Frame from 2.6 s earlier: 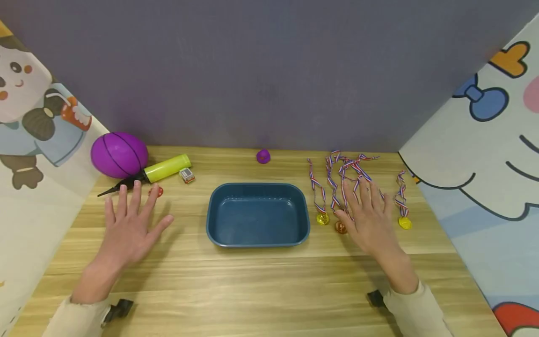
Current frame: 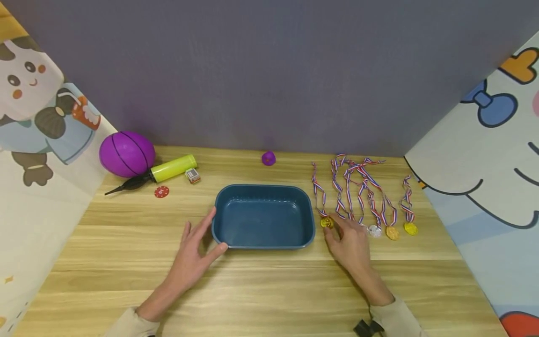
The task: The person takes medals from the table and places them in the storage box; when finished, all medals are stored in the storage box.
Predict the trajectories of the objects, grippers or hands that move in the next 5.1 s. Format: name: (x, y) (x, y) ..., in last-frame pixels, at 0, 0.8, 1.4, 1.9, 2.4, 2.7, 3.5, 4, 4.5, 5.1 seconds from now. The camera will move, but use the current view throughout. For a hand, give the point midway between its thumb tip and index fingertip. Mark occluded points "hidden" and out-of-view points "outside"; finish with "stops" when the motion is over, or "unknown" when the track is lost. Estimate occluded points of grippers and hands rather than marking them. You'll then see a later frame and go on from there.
gold medal with striped ribbon: (327, 223) (325, 224) (333, 211) (340, 195) (345, 177) (351, 170) (328, 173) (285, 198) (260, 217) (240, 227)
right hand: (331, 223) (330, 226) (340, 213) (346, 197) (352, 178) (359, 172) (335, 175) (287, 200) (260, 219) (241, 231)

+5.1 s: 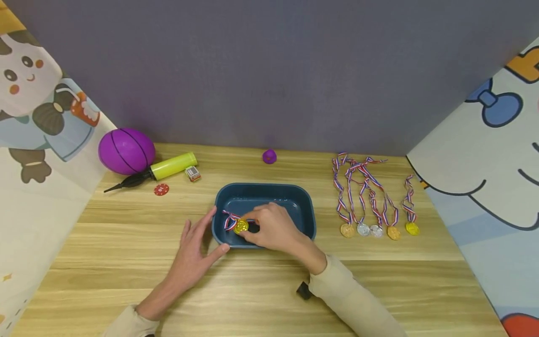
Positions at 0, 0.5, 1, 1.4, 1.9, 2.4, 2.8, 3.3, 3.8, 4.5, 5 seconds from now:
gold medal with striped ribbon: (241, 227) (232, 236) stops
right hand: (241, 230) (233, 233) (247, 229) (262, 225) (286, 217) (314, 216) (333, 218) (349, 222) (351, 232) (345, 231) (344, 233)

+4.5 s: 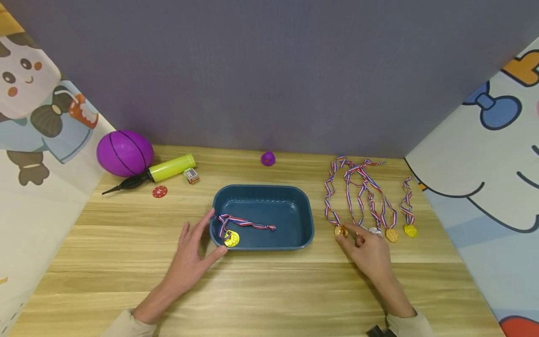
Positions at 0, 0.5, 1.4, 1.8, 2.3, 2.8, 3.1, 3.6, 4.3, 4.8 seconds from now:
bronze medal with striped ribbon: (341, 232) (340, 232) (347, 223) (349, 208) (352, 188) (364, 179) (368, 176) (380, 163) (392, 144) (385, 137)
right hand: (344, 233) (343, 235) (351, 224) (351, 209) (355, 188) (368, 180) (374, 177) (385, 163) (400, 143) (393, 135)

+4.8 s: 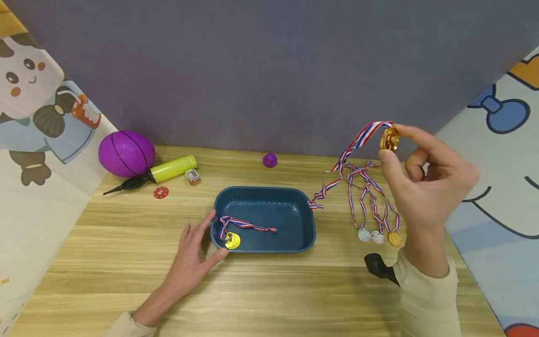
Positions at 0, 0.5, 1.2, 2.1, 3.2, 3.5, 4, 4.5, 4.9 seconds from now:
bronze medal with striped ribbon: (389, 140) (326, 179) (271, 213) (247, 233) (248, 238) stops
right hand: (397, 138) (328, 179) (270, 216) (245, 235) (276, 220) (290, 221) (315, 224) (338, 226) (353, 226)

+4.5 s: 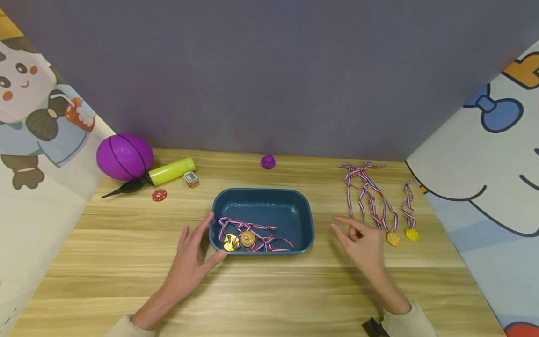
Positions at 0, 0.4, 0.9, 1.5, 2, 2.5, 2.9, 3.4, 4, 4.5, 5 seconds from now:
silver medal with striped ribbon: (363, 236) (363, 236) (363, 236) (362, 235) (354, 239) (354, 239) (357, 235) (377, 229) (379, 210) (354, 212) (349, 211)
right hand: (337, 226) (352, 226) (363, 229) (365, 236) (357, 240) (357, 243) (360, 240) (380, 230) (380, 212) (357, 214) (354, 213)

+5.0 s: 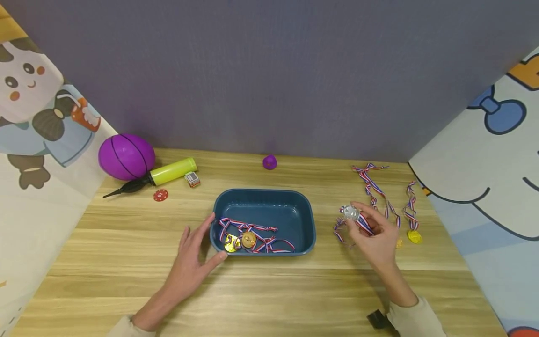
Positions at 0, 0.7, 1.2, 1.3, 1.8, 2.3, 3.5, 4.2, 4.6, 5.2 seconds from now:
silver medal with striped ribbon: (351, 213) (349, 193) (344, 181) (341, 179) (308, 174) (279, 194) (268, 233) (267, 240) stops
right hand: (356, 215) (354, 195) (349, 183) (345, 182) (312, 176) (281, 195) (267, 236) (265, 237) (276, 233) (304, 235)

